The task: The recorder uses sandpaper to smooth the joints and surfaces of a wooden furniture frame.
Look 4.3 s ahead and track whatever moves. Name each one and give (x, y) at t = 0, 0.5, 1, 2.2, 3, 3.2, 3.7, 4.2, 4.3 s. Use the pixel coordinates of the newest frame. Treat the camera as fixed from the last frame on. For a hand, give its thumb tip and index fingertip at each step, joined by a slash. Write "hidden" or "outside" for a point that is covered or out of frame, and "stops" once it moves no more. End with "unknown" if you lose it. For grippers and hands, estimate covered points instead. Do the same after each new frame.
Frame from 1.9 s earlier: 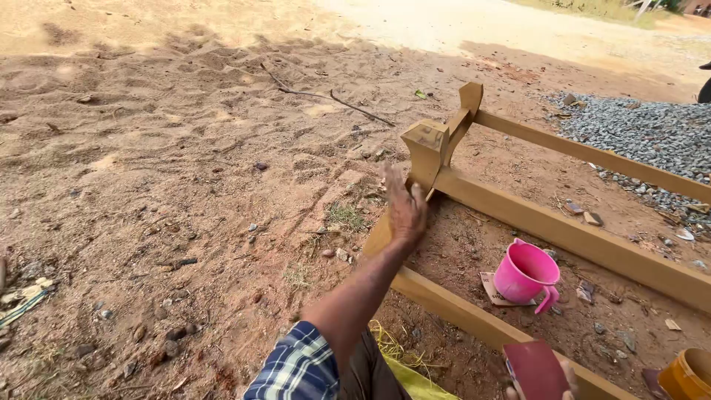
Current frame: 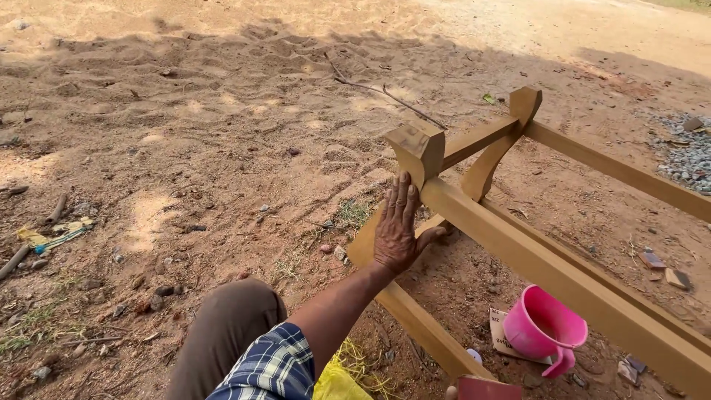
dark red folded sandpaper: hidden hidden (409, 231) (396, 165) (391, 164) (390, 158) (394, 169) (393, 161) (393, 162)
left hand: (441, 229)/(409, 183) (412, 236)/(417, 200) (371, 208)/(374, 194) (381, 162)/(388, 161) (388, 188)/(388, 176) (389, 187)/(387, 178) (398, 192)/(394, 183) (390, 173)/(395, 179) (388, 171)/(394, 178)

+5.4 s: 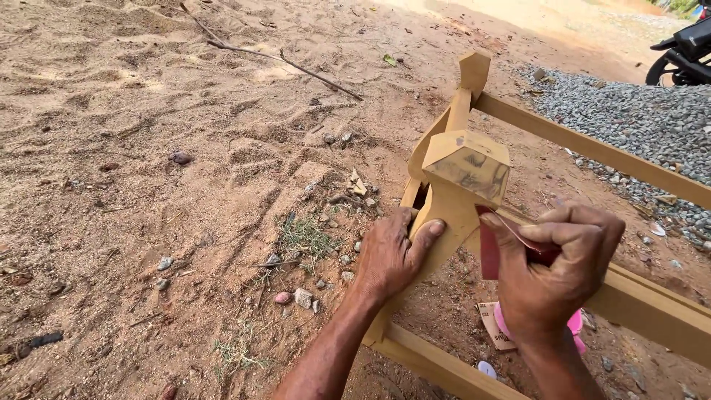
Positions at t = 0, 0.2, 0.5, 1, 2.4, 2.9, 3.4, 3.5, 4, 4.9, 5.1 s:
dark red folded sandpaper: (510, 244) (490, 228) (481, 222) (499, 243) (488, 244) (491, 248) (477, 231) (474, 230) (466, 234) (467, 234) (444, 211)
left hand: (439, 225)/(422, 226) (438, 224)/(422, 227) (438, 226)/(417, 229) (438, 223)/(416, 227) (429, 222)/(410, 233) (428, 222)/(410, 231) (423, 218)/(407, 230) (422, 217)/(407, 227) (424, 217)/(407, 229) (419, 217)/(403, 233) (407, 213)/(403, 229)
right hand: (473, 214)/(525, 228) (462, 206)/(518, 219) (456, 198)/(508, 221) (466, 210)/(514, 233) (468, 220)/(507, 250) (467, 222)/(506, 249) (452, 210)/(500, 228) (447, 211)/(499, 229) (443, 206)/(491, 234) (442, 205)/(496, 228) (420, 189)/(500, 182)

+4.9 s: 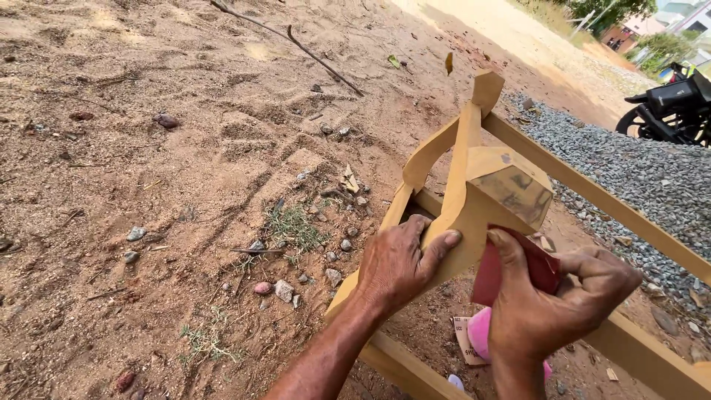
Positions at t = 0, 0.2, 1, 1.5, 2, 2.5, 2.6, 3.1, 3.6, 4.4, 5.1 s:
dark red folded sandpaper: (515, 267) (500, 239) (531, 258) (509, 234) (528, 252) (502, 218) (506, 234) (527, 250) (512, 237) (528, 259) (534, 265)
right hand: (490, 231)/(550, 266) (474, 212)/(569, 221) (497, 226)/(556, 250) (486, 210)/(550, 228) (506, 223)/(564, 249) (476, 203)/(536, 216) (483, 212)/(542, 228) (487, 216)/(544, 233) (486, 222)/(537, 245) (495, 227)/(551, 249) (498, 235)/(554, 253)

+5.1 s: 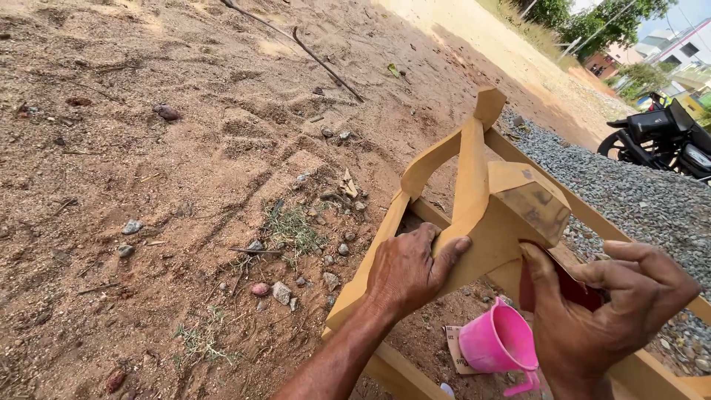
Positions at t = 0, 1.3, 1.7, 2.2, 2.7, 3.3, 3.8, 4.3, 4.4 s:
dark red folded sandpaper: (558, 280) (526, 263) (545, 275) (555, 270) (548, 256) (526, 253) (529, 267) (533, 264) (514, 249)
right hand: (521, 249)/(580, 270) (494, 241)/(555, 258) (506, 248)/(569, 264) (509, 235)/(570, 258) (519, 239)/(577, 264) (494, 229)/(552, 249) (496, 239)/(556, 263) (497, 227)/(554, 252) (487, 224)/(545, 248)

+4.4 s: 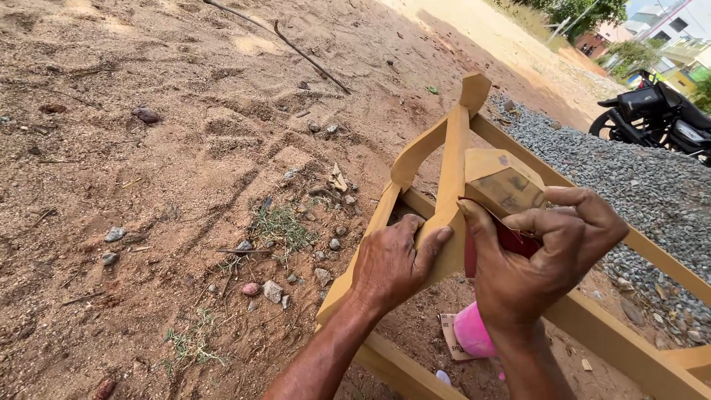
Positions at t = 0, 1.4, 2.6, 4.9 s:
dark red folded sandpaper: (500, 239) (514, 239) (514, 269) hidden
left hand: (447, 231)/(422, 239) (446, 234)/(421, 244) (446, 229)/(418, 243) (526, 324)/(458, 265)
right hand: (473, 214)/(530, 236) (477, 212)/(546, 233) (482, 236)/(548, 264) unknown

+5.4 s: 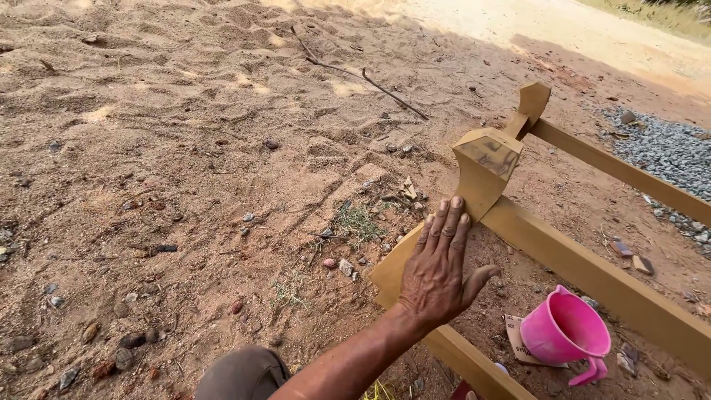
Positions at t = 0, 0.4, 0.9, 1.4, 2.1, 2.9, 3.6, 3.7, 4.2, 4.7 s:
dark red folded sandpaper: hidden hidden (467, 236) (455, 198) (456, 193) (458, 194) (471, 203) (450, 196) (462, 214) (448, 205)
left hand: (495, 269)/(459, 208) (467, 285)/(452, 223) (423, 241)/(414, 221) (419, 229)/(410, 214) (421, 230)/(411, 222) (419, 230)/(410, 224) (420, 233)/(411, 226) (419, 233)/(411, 226) (418, 216)/(414, 213) (421, 198)/(421, 225)

